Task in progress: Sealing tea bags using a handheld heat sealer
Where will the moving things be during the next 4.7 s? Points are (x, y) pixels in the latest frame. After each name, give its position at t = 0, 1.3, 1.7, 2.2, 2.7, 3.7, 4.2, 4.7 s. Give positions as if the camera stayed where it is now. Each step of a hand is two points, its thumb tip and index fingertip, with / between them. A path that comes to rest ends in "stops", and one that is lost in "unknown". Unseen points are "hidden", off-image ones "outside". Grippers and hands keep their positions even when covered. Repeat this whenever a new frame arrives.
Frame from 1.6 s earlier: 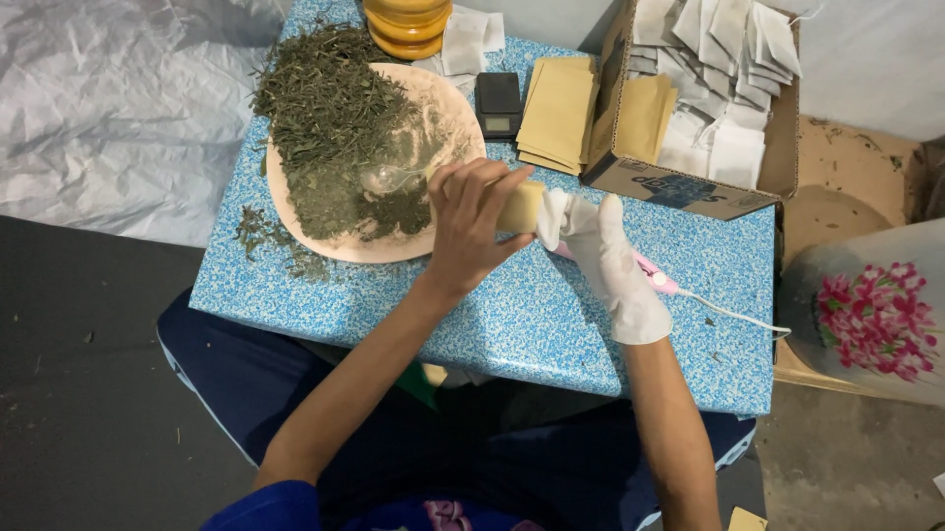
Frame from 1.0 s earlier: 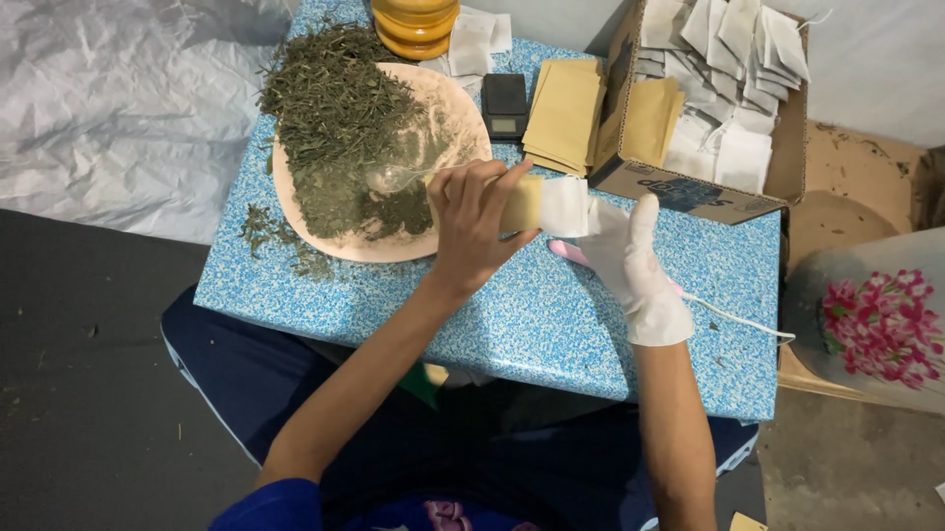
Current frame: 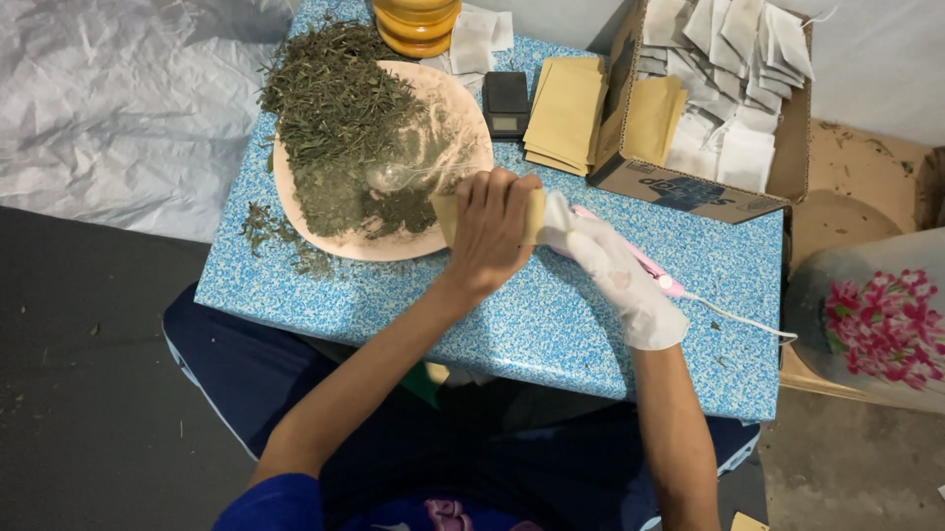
tan paper pouch: (489, 217) (496, 222) (497, 213) (497, 220) (495, 213) (519, 191) (514, 191) (539, 193)
left hand: (520, 214)/(537, 182) (522, 233)/(542, 198) (540, 219)/(540, 186) (533, 220)/(552, 187) (545, 219)/(548, 167) (565, 196)/(584, 144) (556, 200)/(584, 150) (558, 212)/(572, 151)
right hand: (560, 232)/(524, 227) (565, 256)/(501, 222) (535, 242)/(536, 233) (552, 219)/(546, 240) (589, 216)/(553, 210) (561, 213)/(552, 221) (556, 207)/(552, 220) (571, 205)/(553, 188)

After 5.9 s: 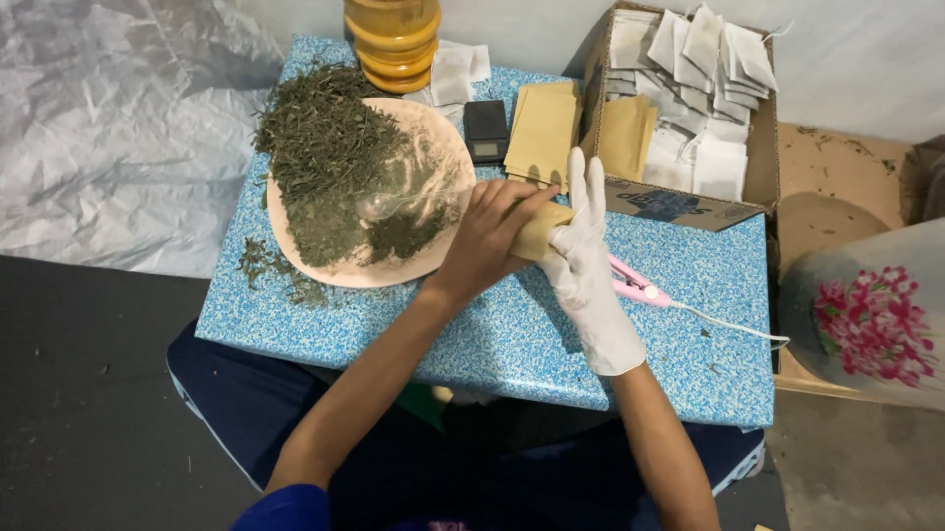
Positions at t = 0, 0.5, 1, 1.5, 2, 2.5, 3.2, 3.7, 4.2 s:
tan paper pouch: (536, 232) (534, 232) (516, 215) (523, 231) (521, 233) (525, 234) (518, 234) (528, 219) (544, 217)
left hand: (553, 240)/(555, 192) (526, 224)/(554, 195) (549, 231)/(503, 141) (539, 252)/(538, 168) (541, 245)/(536, 168) (554, 241)/(550, 177) (541, 229)/(546, 213) (523, 219)/(536, 184) (521, 227)/(520, 182)
right hand: (541, 242)/(547, 245) (518, 254)/(521, 218) (524, 244)/(530, 224) (549, 234)/(547, 228) (543, 244)/(544, 222) (541, 243)/(536, 235) (497, 263)/(521, 224) (534, 242)/(557, 243) (542, 218)/(556, 222)

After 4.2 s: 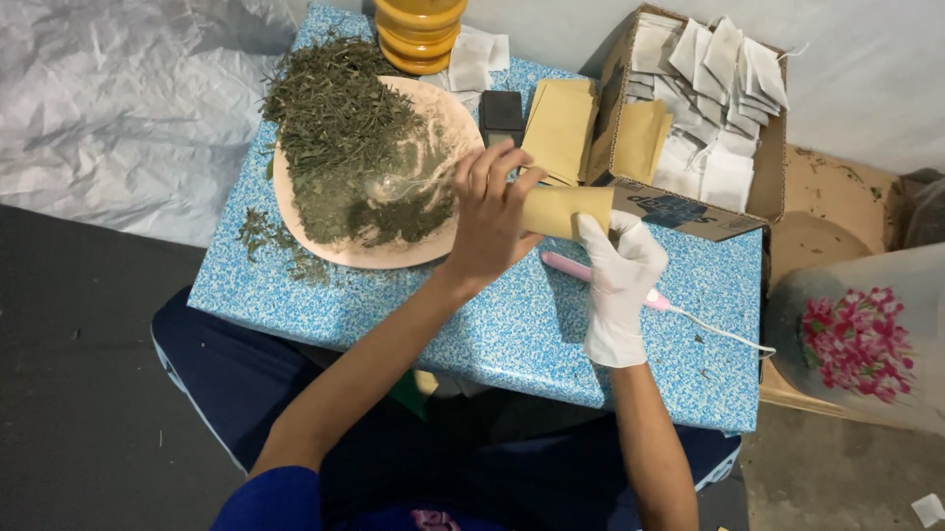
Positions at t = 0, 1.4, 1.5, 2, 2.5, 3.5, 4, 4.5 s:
tan paper pouch: (564, 211) (545, 202) (549, 203) (570, 213) (570, 210) (540, 206) (537, 205) (541, 215)
pink handheld heat sealer: (596, 276) (596, 276) (596, 276) (596, 276) (596, 276) (596, 276) (599, 275) (628, 271)
left hand: (534, 220)/(543, 174) (534, 204)/(516, 179) (541, 220)/(521, 180) (562, 236)/(552, 204) (568, 229)/(557, 199) (536, 186)/(525, 190) (514, 181)/(514, 165) (527, 184)/(526, 189)
right hand: (565, 211)/(578, 217) (537, 241)/(551, 214) (546, 231)/(554, 211) (596, 220)/(607, 201) (594, 213)/(640, 166) (626, 211)/(669, 170) (567, 287)/(598, 237) (595, 275)/(632, 229)

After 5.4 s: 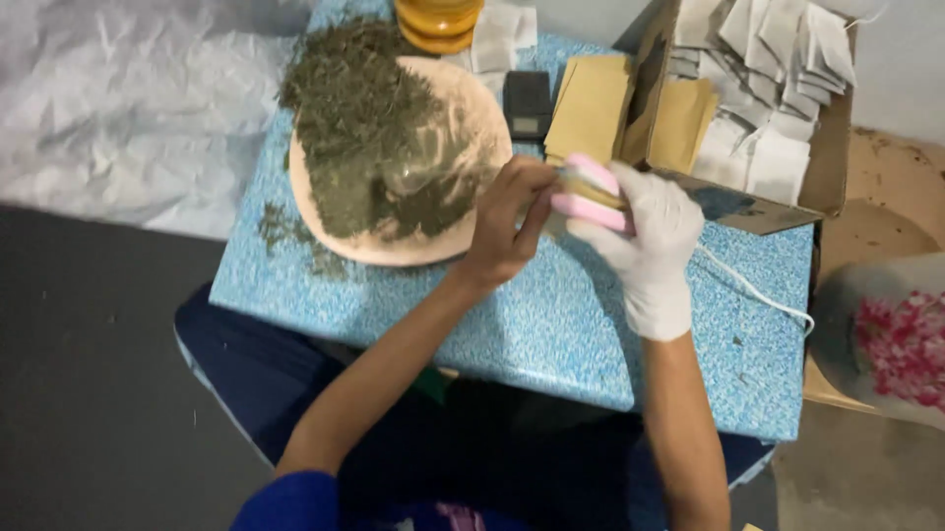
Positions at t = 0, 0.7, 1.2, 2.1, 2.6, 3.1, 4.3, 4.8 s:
tan paper pouch: (561, 207) (564, 222) (559, 228) (566, 231) (576, 227) (584, 223) (583, 215) (581, 211)
pink handheld heat sealer: (613, 204) (610, 208) (602, 210) (604, 210) (623, 206) (633, 205) (644, 201) (649, 200)
left hand: (554, 188)/(563, 184) (550, 207)/(561, 159) (577, 203)/(577, 184) (579, 211)/(574, 191) (585, 227)/(577, 181) (585, 206)/(574, 208) (581, 198)/(563, 209) (577, 195)/(554, 208)
right hand: (562, 226)/(613, 166) (559, 219)/(600, 187) (559, 214)/(589, 185) (614, 194)/(622, 217) (654, 181)/(647, 202) (669, 178)/(649, 201) (682, 174)/(658, 208) (684, 174)/(664, 202)

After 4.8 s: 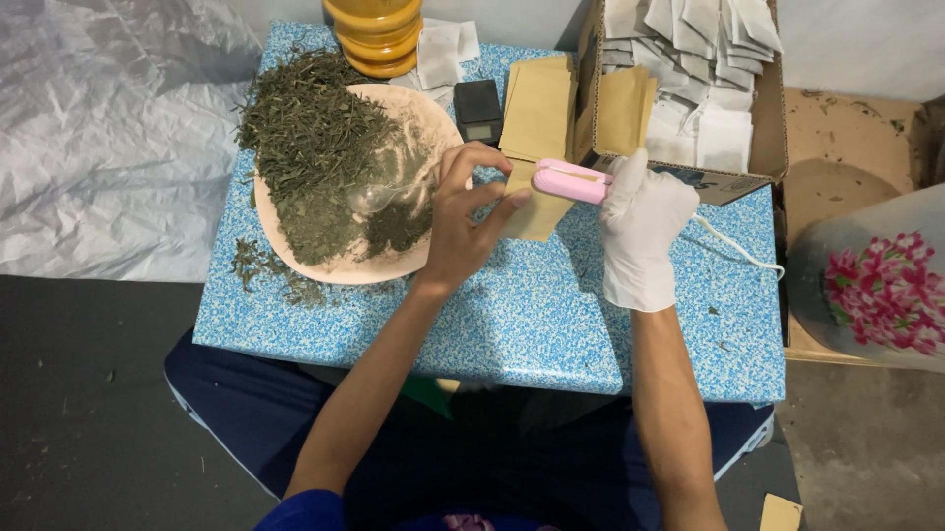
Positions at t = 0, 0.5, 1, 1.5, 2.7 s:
pink handheld heat sealer: (596, 186) (601, 184) (609, 183) (652, 173) (604, 186)
right hand: (631, 157)/(619, 187) (642, 156)/(623, 192) (645, 152)/(632, 184) (691, 141)/(688, 174) (543, 208)/(605, 188)

